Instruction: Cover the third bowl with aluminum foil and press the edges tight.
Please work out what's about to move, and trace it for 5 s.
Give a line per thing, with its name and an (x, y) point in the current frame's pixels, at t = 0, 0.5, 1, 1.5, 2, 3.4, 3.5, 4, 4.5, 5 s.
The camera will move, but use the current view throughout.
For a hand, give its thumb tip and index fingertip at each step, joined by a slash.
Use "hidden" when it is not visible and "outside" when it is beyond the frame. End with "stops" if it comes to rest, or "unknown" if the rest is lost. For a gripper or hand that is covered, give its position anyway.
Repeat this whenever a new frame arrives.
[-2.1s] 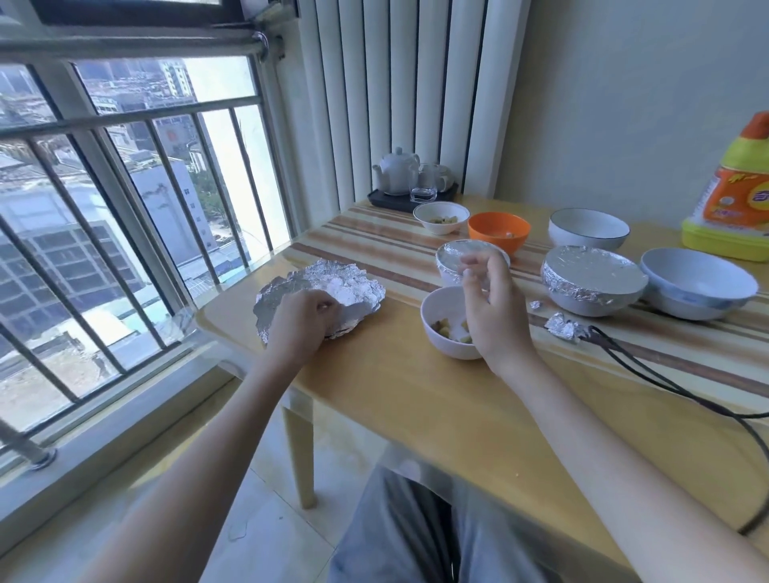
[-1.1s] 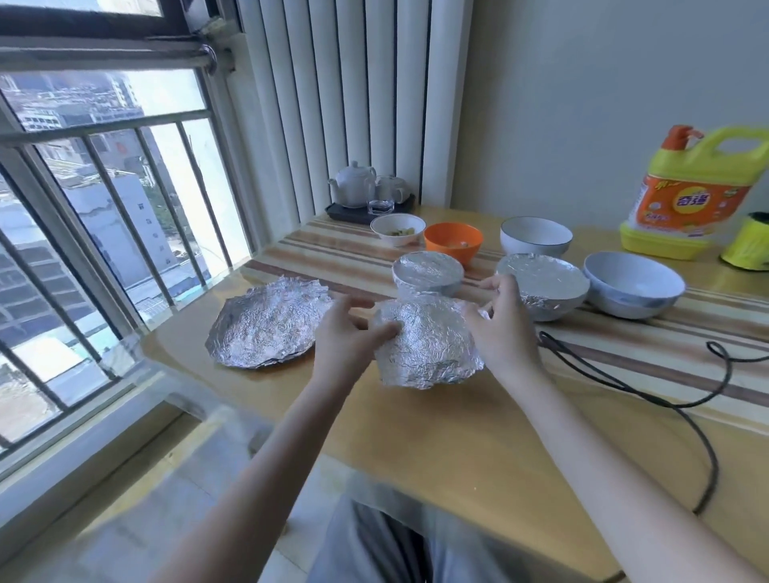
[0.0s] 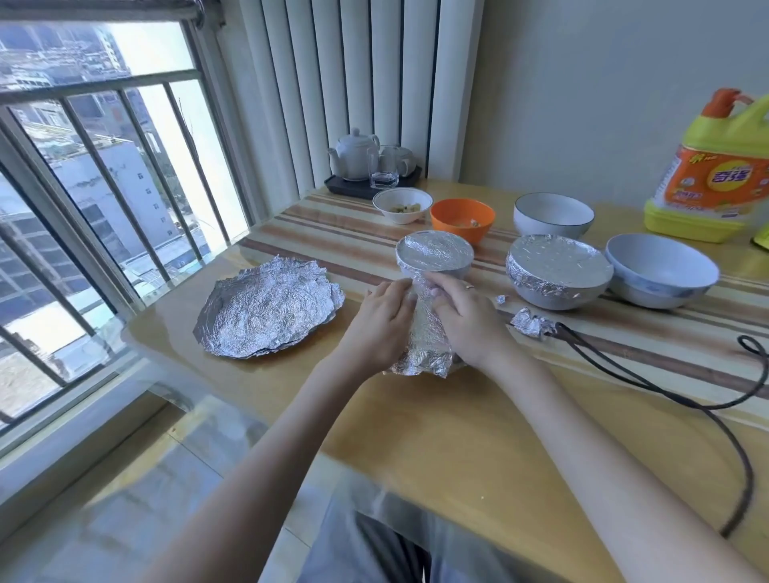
round aluminum foil sheet: (425, 329) (432, 328) (425, 324) (423, 331) (418, 333) (422, 337) (419, 339) (419, 340) (416, 332) (406, 335)
left hand: (410, 291)/(407, 277) (407, 285)/(407, 275) (396, 270)/(427, 286) (359, 250)/(379, 258) (414, 261)/(436, 289) (369, 286)/(380, 282) (353, 276)/(362, 266) (391, 266)/(419, 285) (358, 292)/(370, 294) (395, 258)/(419, 280)
right hand: (434, 291)/(425, 270) (460, 268)/(439, 296) (469, 274)/(445, 297) (504, 256)/(467, 270) (473, 290)/(457, 292) (453, 275)/(426, 294) (503, 283)/(479, 290) (470, 307)/(451, 314) (438, 272)/(404, 302) (454, 303)/(457, 289)

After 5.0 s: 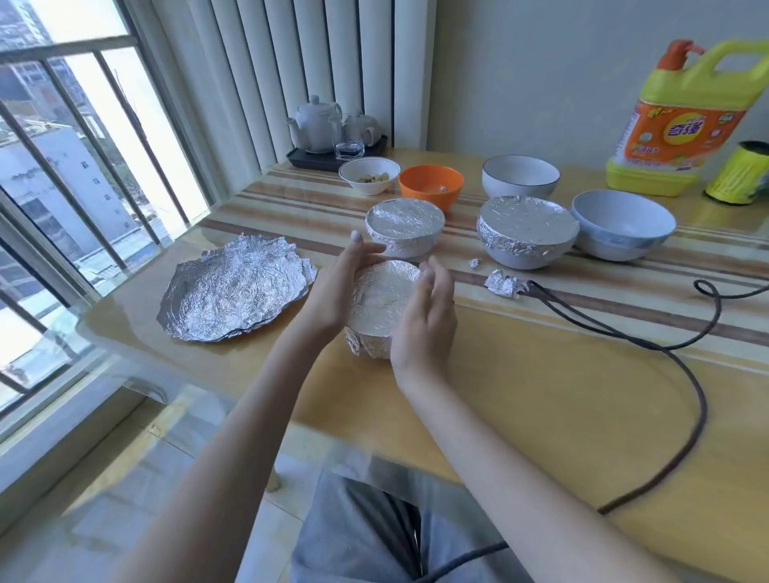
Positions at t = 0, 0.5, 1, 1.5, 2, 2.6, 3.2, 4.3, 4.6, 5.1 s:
round aluminum foil sheet: (382, 303) (396, 304) (389, 307) (404, 307) (405, 304) (387, 306) (398, 303) (395, 296) (395, 296) (403, 300)
small white bowl with food: (381, 320) (396, 321) (389, 323) (403, 324) (403, 319) (389, 322) (397, 319) (395, 310) stops
left hand: (365, 224)/(392, 247) (345, 230)/(371, 244) (364, 233)/(394, 251) (422, 314)/(412, 242) (429, 325)/(400, 236) (343, 249)/(381, 276) (351, 246)/(384, 253) (325, 240)/(355, 244) (341, 237)/(370, 242) (434, 332)/(449, 277)
right hand: (429, 266)/(431, 254) (487, 259)/(438, 270) (448, 258)/(417, 261) (476, 282)/(452, 267) (444, 251)/(428, 259) (423, 232)/(405, 283) (455, 248)/(417, 256) (482, 251)/(438, 254) (467, 257)/(432, 264) (431, 325)/(436, 283)

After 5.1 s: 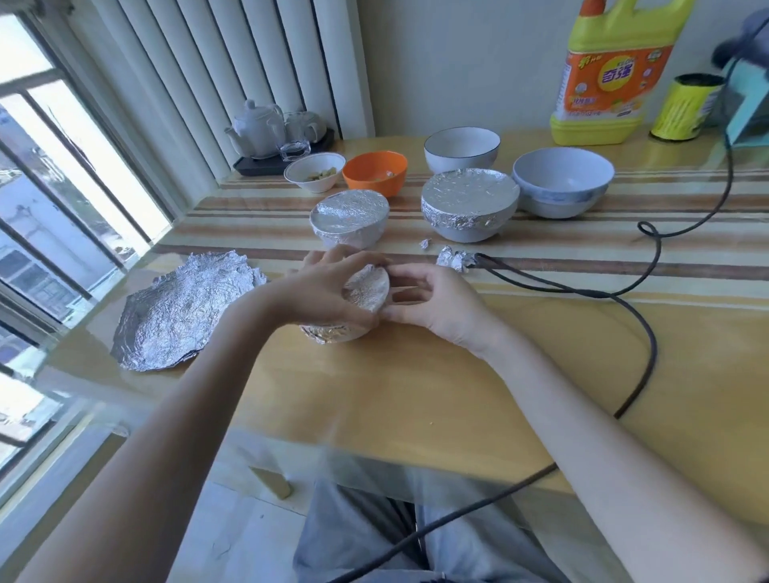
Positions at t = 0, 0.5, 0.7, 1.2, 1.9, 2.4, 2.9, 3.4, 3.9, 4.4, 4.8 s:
left hand: (378, 321)/(393, 263) (357, 327)/(395, 270) (361, 337)/(393, 282) (365, 337)/(396, 279) (369, 323)/(378, 226) (367, 333)/(355, 252) (369, 341)/(348, 245) (372, 337)/(379, 258) (366, 335)/(379, 262) (368, 344)/(387, 272) (382, 333)/(384, 273)
right hand: (379, 314)/(381, 271) (381, 307)/(385, 292) (382, 309)/(389, 299) (384, 300)/(392, 290) (382, 276)/(380, 254) (381, 238)/(363, 248) (413, 234)/(378, 260) (382, 347)/(371, 290) (351, 312)/(388, 263) (389, 312)/(385, 295) (388, 311)/(387, 314)

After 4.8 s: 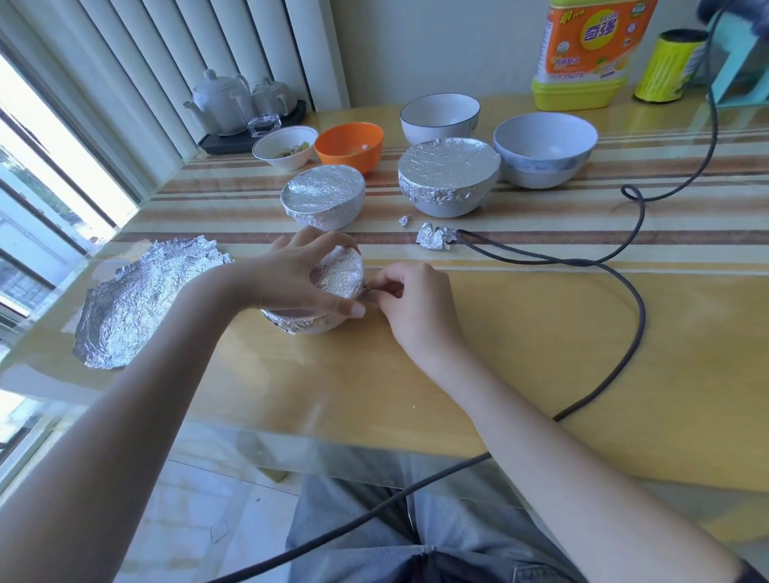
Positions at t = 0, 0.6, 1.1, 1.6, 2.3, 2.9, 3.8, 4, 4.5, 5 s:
left hand: (360, 317)/(362, 254) (357, 316)/(364, 257) (357, 318)/(363, 256) (358, 320)/(364, 257) (357, 321)/(365, 257) (352, 337)/(375, 253) (354, 331)/(377, 251) (353, 329)/(376, 250) (353, 331)/(376, 248) (353, 331)/(374, 257)
right hand: (368, 293)/(366, 296) (451, 253)/(421, 233) (354, 300)/(353, 275) (370, 304)/(361, 286) (357, 346)/(343, 261) (362, 292)/(365, 285) (367, 326)/(352, 274) (356, 332)/(364, 269) (335, 345)/(349, 278) (350, 315)/(352, 277)

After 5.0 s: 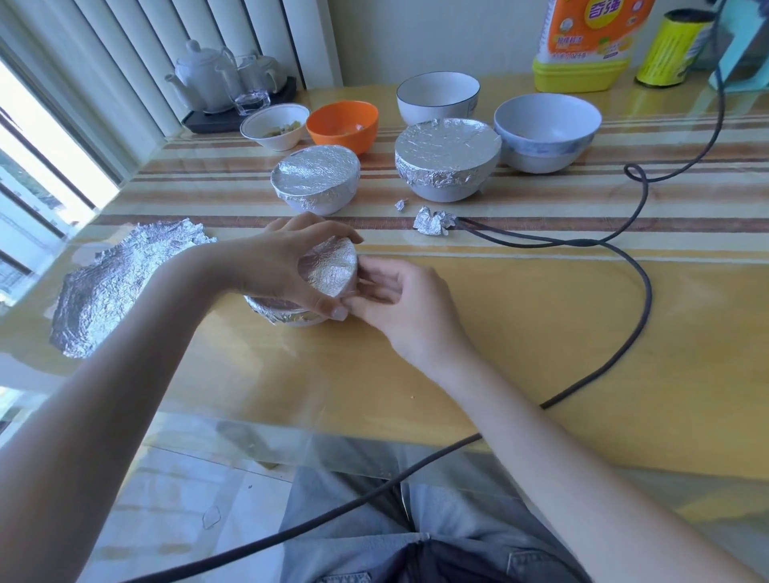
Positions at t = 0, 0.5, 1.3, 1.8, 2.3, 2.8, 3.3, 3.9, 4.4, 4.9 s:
left hand: (349, 320)/(371, 242) (350, 326)/(365, 251) (353, 309)/(346, 212) (341, 324)/(308, 207) (335, 325)/(367, 229) (335, 325)/(368, 234) (334, 325)/(366, 235) (332, 315)/(370, 231) (336, 318)/(359, 217) (336, 322)/(345, 205)
right hand: (345, 302)/(347, 263) (388, 257)/(369, 250) (385, 295)/(380, 252) (370, 299)/(345, 247) (350, 275)/(348, 251) (355, 263)/(356, 255) (364, 280)/(340, 250) (335, 314)/(331, 242) (350, 306)/(340, 229) (356, 165)/(315, 212)

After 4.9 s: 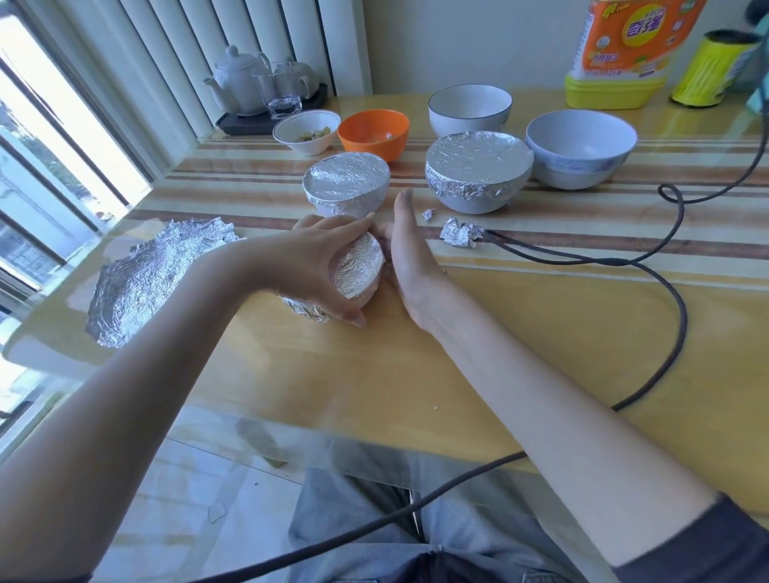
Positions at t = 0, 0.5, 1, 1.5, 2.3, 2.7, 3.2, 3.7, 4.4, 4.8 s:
left hand: (362, 329)/(375, 213) (345, 336)/(385, 199) (321, 357)/(381, 215) (320, 348)/(397, 253) (321, 346)/(396, 251) (320, 344)/(394, 251) (326, 341)/(394, 245) (335, 338)/(384, 238) stops
right hand: (392, 176)/(345, 218) (429, 244)/(411, 252) (384, 320)/(393, 264) (348, 336)/(382, 323) (351, 310)/(381, 298) (348, 301)/(407, 295) (359, 361)/(370, 267) (339, 328)/(378, 306) (357, 291)/(388, 299) (361, 309)/(387, 295)

